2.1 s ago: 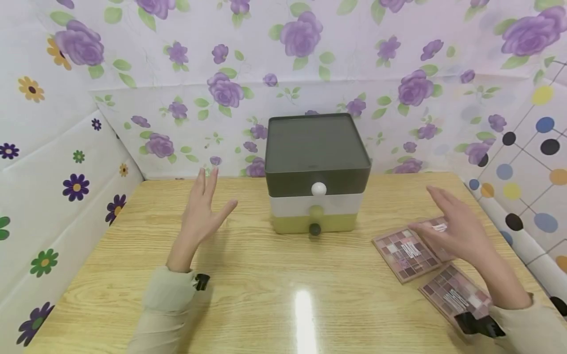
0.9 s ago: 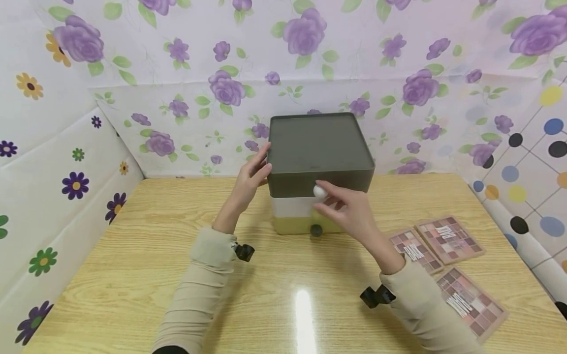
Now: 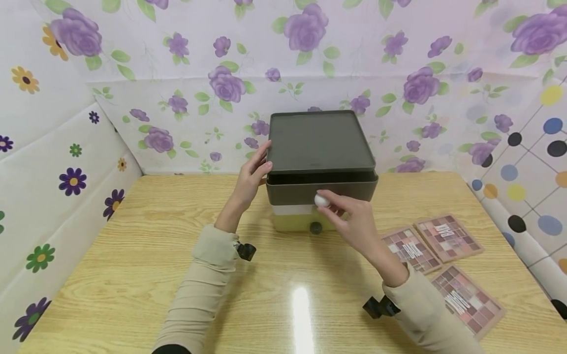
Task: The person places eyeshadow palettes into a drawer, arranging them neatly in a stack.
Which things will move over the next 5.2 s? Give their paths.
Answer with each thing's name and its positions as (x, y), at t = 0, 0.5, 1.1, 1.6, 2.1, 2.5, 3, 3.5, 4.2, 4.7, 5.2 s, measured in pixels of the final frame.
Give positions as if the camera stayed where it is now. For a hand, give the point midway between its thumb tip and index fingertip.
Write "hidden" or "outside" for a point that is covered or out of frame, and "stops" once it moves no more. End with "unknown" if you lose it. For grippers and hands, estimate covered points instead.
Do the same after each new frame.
dark green drawer with white knob: (322, 192) (323, 197) (324, 203) (326, 207) (327, 211) (328, 214) stops
right hand: (315, 202) (316, 209) (316, 220) (319, 229) (321, 241) (323, 249) (325, 255) (330, 259) (366, 268) (386, 257) (409, 255)

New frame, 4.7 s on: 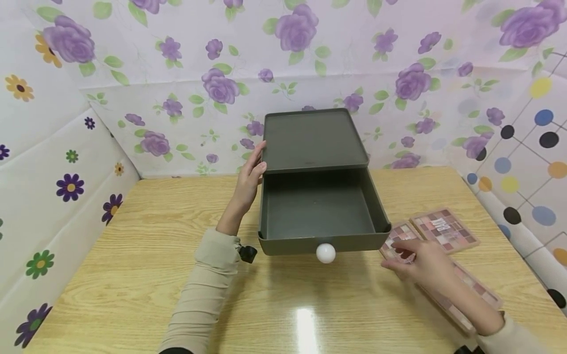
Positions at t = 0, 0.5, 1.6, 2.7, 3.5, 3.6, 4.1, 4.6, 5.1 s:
pink eyeshadow palette: (404, 244) (404, 247) (402, 249) (429, 224) (443, 202) (442, 199) (430, 191) (399, 188) (362, 193)
right hand: (381, 253) (404, 250) (400, 252) (428, 226) (443, 208) (442, 206) (433, 201) (402, 198) (367, 199)

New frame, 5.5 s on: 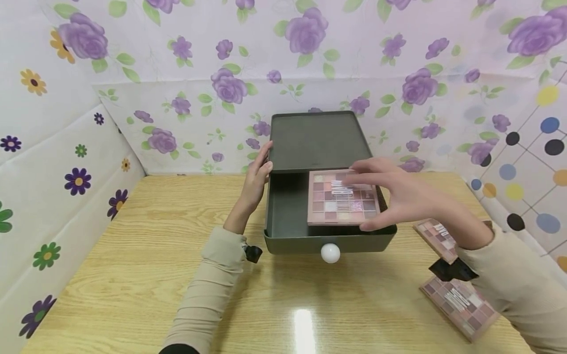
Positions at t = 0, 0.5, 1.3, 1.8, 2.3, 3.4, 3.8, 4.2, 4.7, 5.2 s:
pink eyeshadow palette: (344, 198) (324, 200) (301, 215) stops
right hand: (348, 204) (329, 205) (307, 218) (309, 216) (331, 213) (391, 206) (409, 205) (419, 213) (434, 220) (452, 225)

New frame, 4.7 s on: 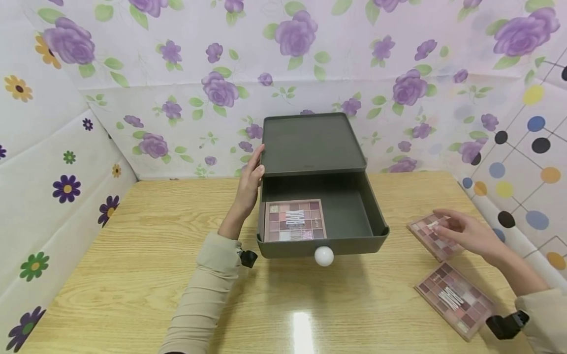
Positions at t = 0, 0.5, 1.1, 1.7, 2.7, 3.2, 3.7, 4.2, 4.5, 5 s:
pink eyeshadow palette: (440, 236) (440, 236) (438, 235) (439, 232) (450, 225) (451, 219) (450, 212) (451, 205) (451, 200) (448, 195)
right hand: (427, 219) (444, 224) (447, 239) (446, 236) (463, 221) (464, 213) (466, 205) (473, 199) (478, 193) (484, 183)

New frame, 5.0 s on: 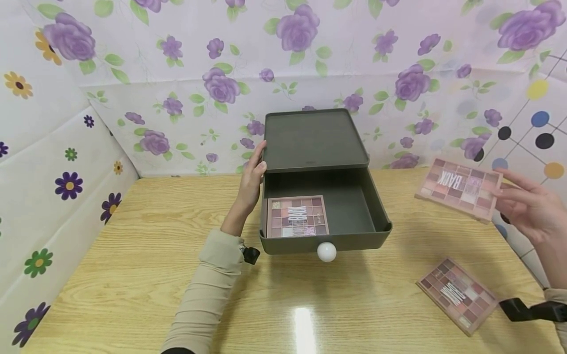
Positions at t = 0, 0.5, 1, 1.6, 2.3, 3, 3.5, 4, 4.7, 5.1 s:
pink eyeshadow palette: (459, 190) (445, 186) (421, 184) (388, 184) (350, 184) (320, 196) (301, 207) (296, 212) stops
right hand: (487, 179) (467, 174) (442, 170) (408, 167) (367, 165) (336, 176) (318, 187) (316, 197) (325, 200) (346, 197)

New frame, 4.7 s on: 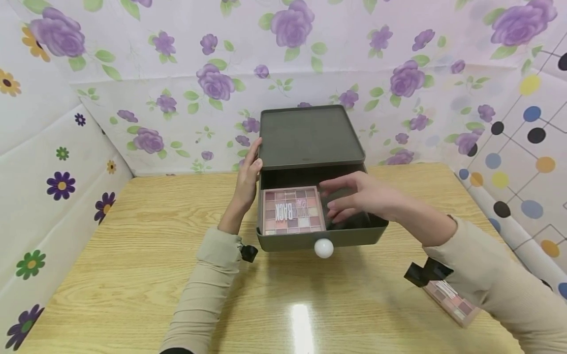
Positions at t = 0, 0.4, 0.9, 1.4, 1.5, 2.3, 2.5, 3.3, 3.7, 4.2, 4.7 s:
pink eyeshadow palette: (452, 293) (452, 293) (452, 293) (452, 293) (452, 293) (452, 293) (452, 293) (453, 288) (452, 284) (451, 273) (449, 257)
right hand: (321, 197) (343, 194) (381, 197) (408, 221) (412, 226) (432, 265) (435, 271) (432, 284) (433, 281) (433, 270) (432, 256)

